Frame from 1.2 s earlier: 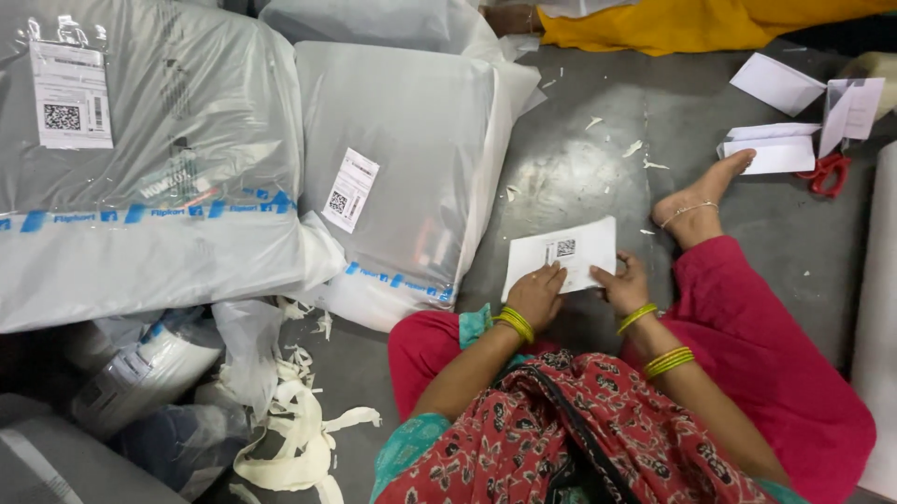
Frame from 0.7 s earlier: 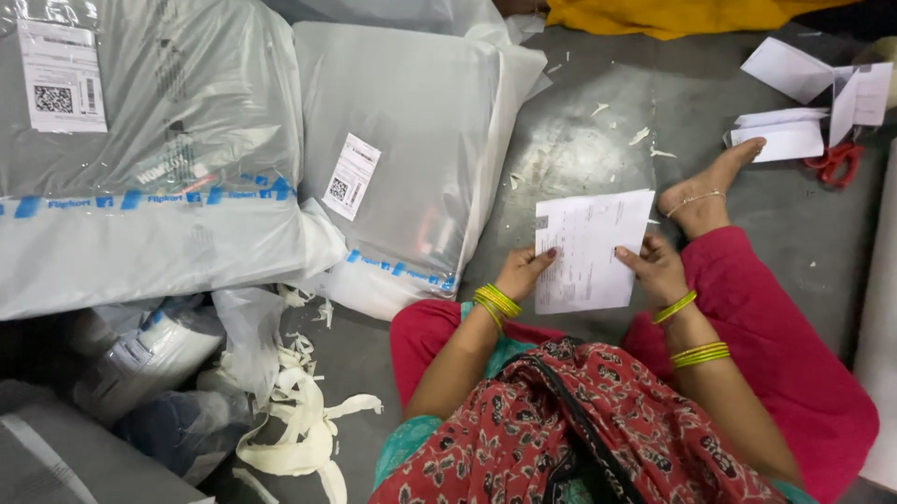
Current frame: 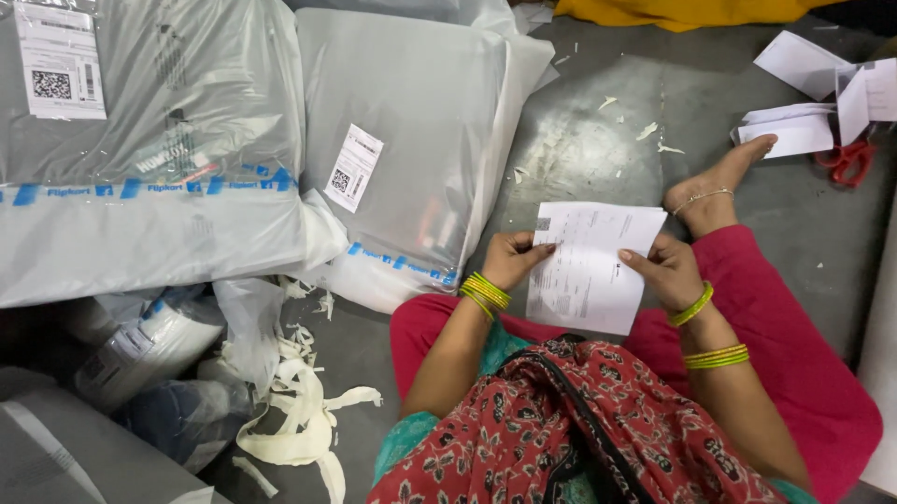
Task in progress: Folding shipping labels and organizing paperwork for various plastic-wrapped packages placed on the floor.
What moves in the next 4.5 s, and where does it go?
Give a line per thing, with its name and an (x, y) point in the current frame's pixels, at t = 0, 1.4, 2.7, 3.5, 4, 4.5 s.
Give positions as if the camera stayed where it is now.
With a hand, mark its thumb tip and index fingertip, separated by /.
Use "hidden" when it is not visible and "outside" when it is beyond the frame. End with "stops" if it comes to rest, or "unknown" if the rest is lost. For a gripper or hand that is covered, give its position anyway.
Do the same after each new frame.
white shipping label sheet: (593, 266) (573, 297) (600, 197) (591, 258) (600, 260) (603, 295)
left hand: (548, 249)/(551, 246) (536, 280)/(559, 269) (571, 227)/(573, 218) (549, 238)/(559, 226) (542, 243)/(565, 240) (556, 268)/(571, 261)
right hand: (625, 255)/(626, 250) (682, 293)/(688, 285) (672, 209)/(669, 200) (637, 243)/(625, 235) (653, 242)/(637, 240) (617, 269)/(609, 261)

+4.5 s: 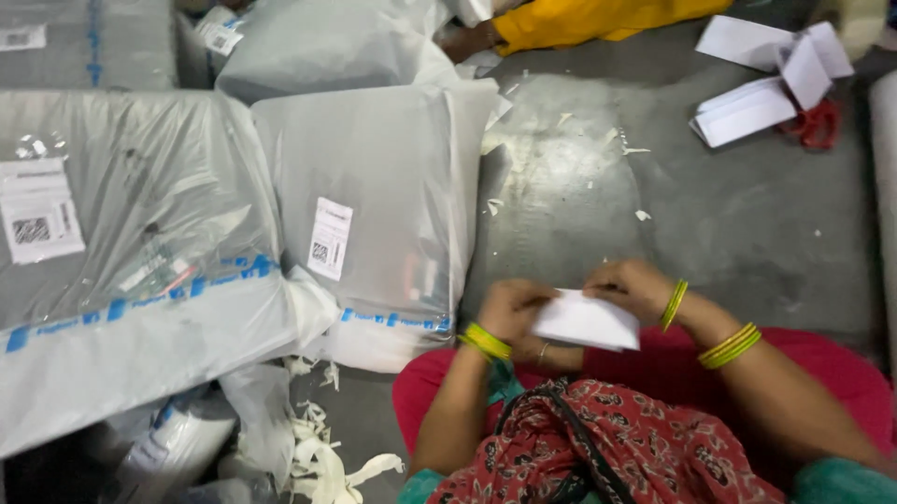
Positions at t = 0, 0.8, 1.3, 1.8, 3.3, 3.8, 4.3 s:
white shipping label sheet: (586, 321) (559, 297) hidden hidden hidden hidden hidden
smaller gray plastic-wrapped package: (378, 221) (378, 221) (378, 221) (363, 216) hidden outside outside
left hand: (535, 303)/(547, 294) (514, 281)/(523, 275) (480, 261)/(477, 251) (429, 274)/(413, 260) unknown
right hand: (594, 293)/(586, 285) (604, 285)/(614, 302) (677, 189)/(660, 199) (543, 332)/(527, 309) unknown

